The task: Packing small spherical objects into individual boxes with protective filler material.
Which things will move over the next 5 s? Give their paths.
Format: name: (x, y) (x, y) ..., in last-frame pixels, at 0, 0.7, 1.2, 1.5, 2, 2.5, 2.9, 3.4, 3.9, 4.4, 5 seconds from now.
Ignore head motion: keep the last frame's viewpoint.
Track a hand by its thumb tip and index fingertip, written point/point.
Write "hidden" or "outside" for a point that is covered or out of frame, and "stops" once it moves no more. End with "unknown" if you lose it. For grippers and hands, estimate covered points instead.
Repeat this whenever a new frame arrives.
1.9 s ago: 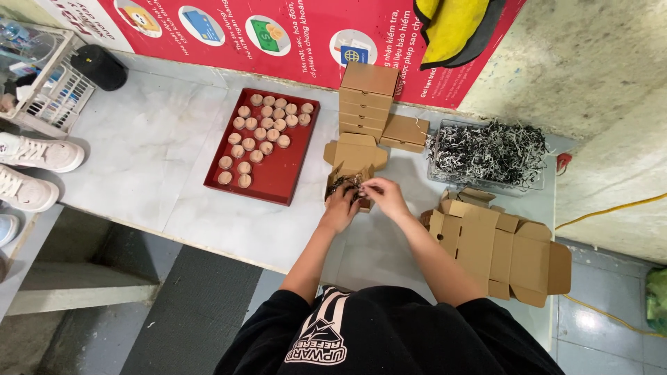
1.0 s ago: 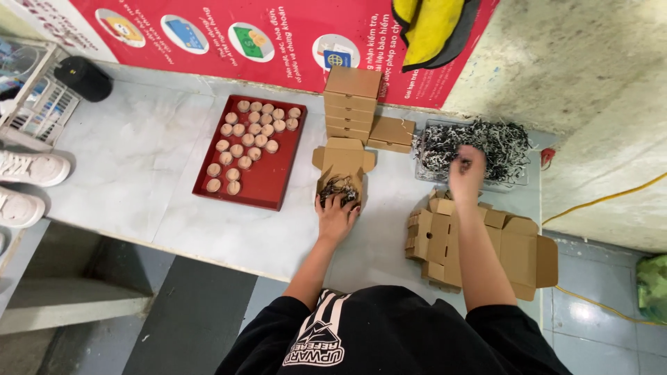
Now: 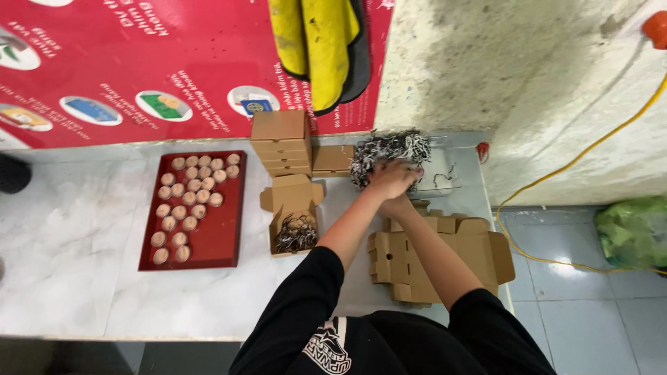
small clear plastic bag: hidden hidden (441, 166) (456, 143) (353, 201) (305, 232) (283, 248) (263, 249) (258, 251) (273, 251) (243, 240)
left hand: (416, 173)/(414, 173) (388, 185)/(381, 174) (390, 188)/(382, 168) (384, 198)/(379, 177) (333, 202)/(343, 190) (302, 229)/(301, 229) (286, 233)/(284, 234) (263, 238)/(262, 239) (260, 241)/(257, 244) (269, 256)/(264, 249) (225, 245)/(224, 244)
right hand: (372, 193)/(371, 182) (425, 169)/(428, 169) (433, 157)/(434, 158) (451, 153)/(451, 147) (357, 216)/(356, 215) (315, 241)/(305, 221) (290, 247)/(280, 230) (264, 250)/(263, 235) (257, 254)/(256, 246) (283, 253)/(285, 247) (269, 259)/(270, 255)

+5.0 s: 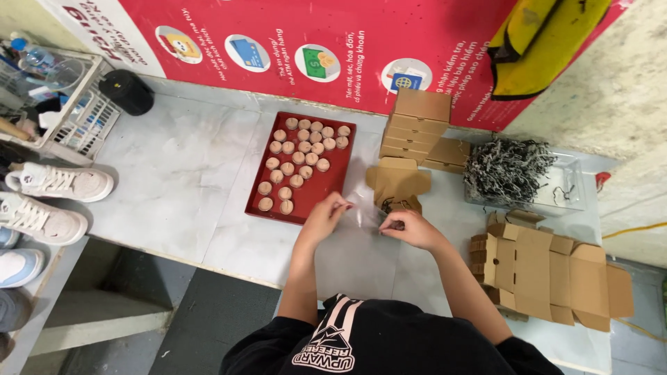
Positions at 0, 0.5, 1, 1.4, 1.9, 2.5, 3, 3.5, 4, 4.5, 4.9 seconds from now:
small clear plastic bag: (364, 209) (308, 204) (309, 195) (359, 192) (401, 213) (401, 198) (397, 208) (393, 217) (395, 217) (409, 206) (408, 207)
round pale pink tealight candle: (322, 165) (322, 165) (324, 163) (376, 166) (387, 182) (399, 201) (395, 210) (390, 220) (393, 220) (407, 208) (406, 210)
tuft of dark shredded paper: (394, 207) (394, 207) (394, 207) (394, 207) (394, 207) (394, 207) (394, 207) (394, 207) (396, 221) (409, 210) (408, 212)
left hand: (348, 209)/(346, 208) (292, 211)/(291, 212) (300, 206)/(301, 199) (351, 200)/(353, 195) (388, 220)/(392, 214) (381, 195)/(383, 191) (380, 203)/(379, 199) (374, 218)/(364, 208) (372, 216)/(369, 200) (396, 234)/(381, 177) (397, 237)/(379, 180)
right hand: (383, 234)/(383, 230) (325, 176)/(329, 159) (323, 171)/(327, 158) (384, 174)/(376, 154) (391, 203)/(385, 193) (419, 216)/(411, 211) (418, 215)/(420, 213) (412, 223)/(423, 214) (426, 218)/(422, 207) (450, 196)/(443, 184) (446, 192)/(443, 189)

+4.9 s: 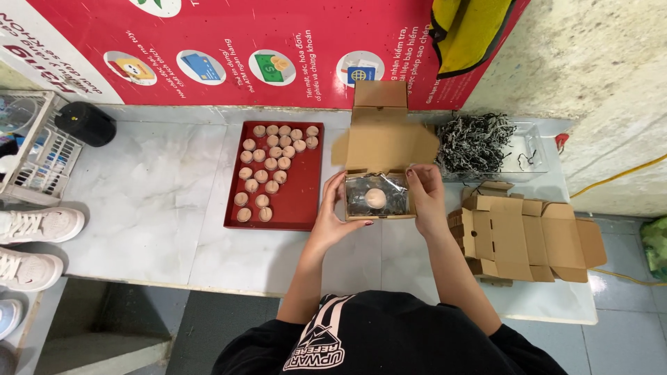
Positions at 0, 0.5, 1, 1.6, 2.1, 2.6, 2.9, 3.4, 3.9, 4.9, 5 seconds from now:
brown cardboard mailer box: (378, 191) (375, 184) (380, 187) (374, 190) (384, 194) (418, 166) (418, 146) (413, 134) stops
large heap of black and white shredded paper: (474, 144) (474, 144) (474, 144) (474, 144) (480, 144) (494, 148) stops
clear plastic tray: (492, 150) (492, 150) (492, 150) (492, 150) (498, 148) (512, 153) stops
left hand: (370, 225)/(344, 172) (367, 213)/(337, 168) (363, 205)/(344, 168) (356, 194)/(347, 177) (365, 195)/(357, 184) (398, 165)/(392, 160) (400, 150)/(391, 149) (404, 157)/(394, 152) (403, 147)/(404, 146) (436, 229)/(441, 220) (440, 232)/(445, 223)
right hand: (411, 174)/(408, 171) (414, 186)/(410, 167) (426, 187)/(411, 173) (400, 197)/(396, 185) (428, 151)/(426, 137) (448, 149)/(448, 145) (450, 143)/(445, 131) (415, 147)/(434, 121) (437, 171)/(437, 172) (451, 232)/(472, 233) (450, 233)/(471, 232)

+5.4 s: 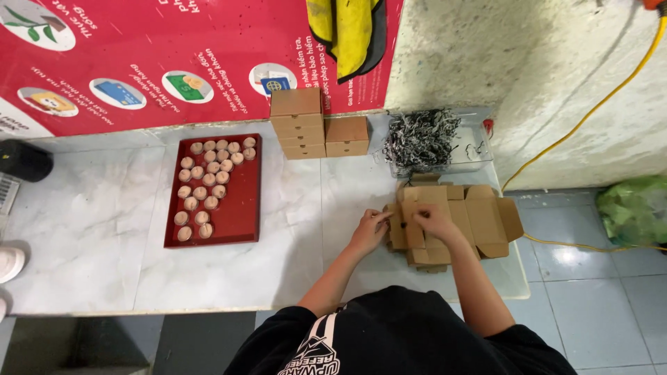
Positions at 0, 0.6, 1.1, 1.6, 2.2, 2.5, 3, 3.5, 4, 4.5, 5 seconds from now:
brown cardboard mailer box: (432, 224) (349, 181) (321, 196) (315, 209) (313, 212) (312, 210) (308, 208) stops
left hand: (385, 225)/(391, 214) (343, 219)/(358, 201) (316, 234)/(315, 227) (309, 244)/(283, 207) (306, 240)/(286, 201) (310, 261)/(285, 207) (306, 237)/(286, 209) (306, 234)/(303, 231) (338, 216)/(329, 197) (403, 172)/(403, 157) (397, 161)/(398, 143)
right hand: (413, 218)/(415, 219) (360, 230)/(355, 223) (355, 205)/(357, 190) (344, 208)/(333, 188) (336, 222)/(322, 188) (332, 222)/(319, 186) (330, 223)/(323, 204) (330, 221)/(329, 218) (412, 148)/(409, 140) (436, 153)/(435, 141) (417, 147)/(417, 141)

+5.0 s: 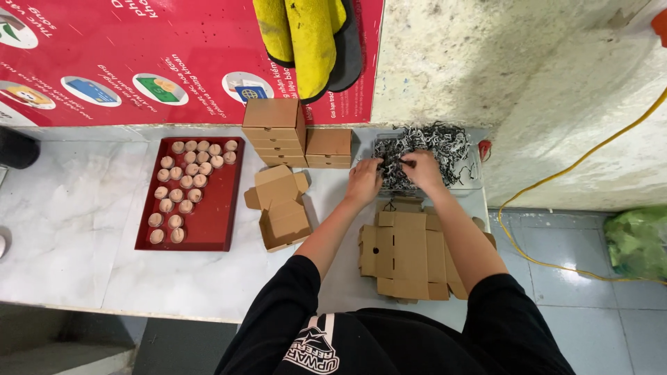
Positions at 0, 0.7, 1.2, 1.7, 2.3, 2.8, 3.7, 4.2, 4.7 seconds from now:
tuft of dark shredded paper: hidden (420, 146) (425, 139) (429, 128) (390, 169) (325, 202) (279, 221) (288, 229) (288, 229)
left hand: (379, 179)/(381, 161) (395, 163)/(396, 155) (402, 170)/(403, 169) (413, 162)/(386, 125) (372, 158)/(378, 154) (282, 193)/(291, 186) (193, 244)/(200, 244) (234, 223)/(239, 228) (346, 189)/(354, 189)
right hand: (402, 165)/(403, 159) (427, 144)/(426, 142) (430, 135)/(431, 138) (439, 119)/(437, 121) (400, 164)/(399, 164) (324, 193)/(323, 196) (279, 216)/(277, 212) (288, 233)/(280, 222) (396, 189)/(391, 187)

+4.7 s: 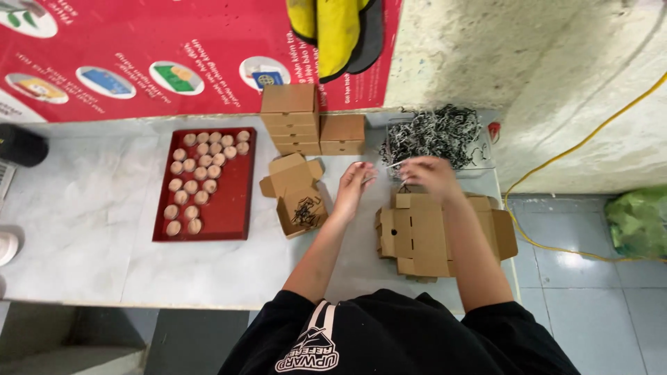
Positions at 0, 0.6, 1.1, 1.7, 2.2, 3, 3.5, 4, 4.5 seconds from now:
small pinch of shredded paper strands: hidden hidden hidden (396, 140) (354, 143) (288, 206) (295, 207) (302, 208) (302, 208)
left hand: (362, 167)/(370, 166) (397, 159)/(402, 143) (396, 144)/(397, 131) (394, 139)/(395, 133) (342, 146)/(347, 142) (280, 203)/(281, 197) (335, 190)/(336, 180) (412, 167)/(409, 160) (411, 169)/(406, 165)
right hand: (411, 164)/(405, 163) (412, 156)/(407, 146) (419, 148)/(418, 142) (433, 148)/(430, 142) (406, 158)/(411, 138) (410, 155)/(413, 142) (426, 144)/(422, 137) (439, 139)/(441, 133) (417, 151)/(417, 146)

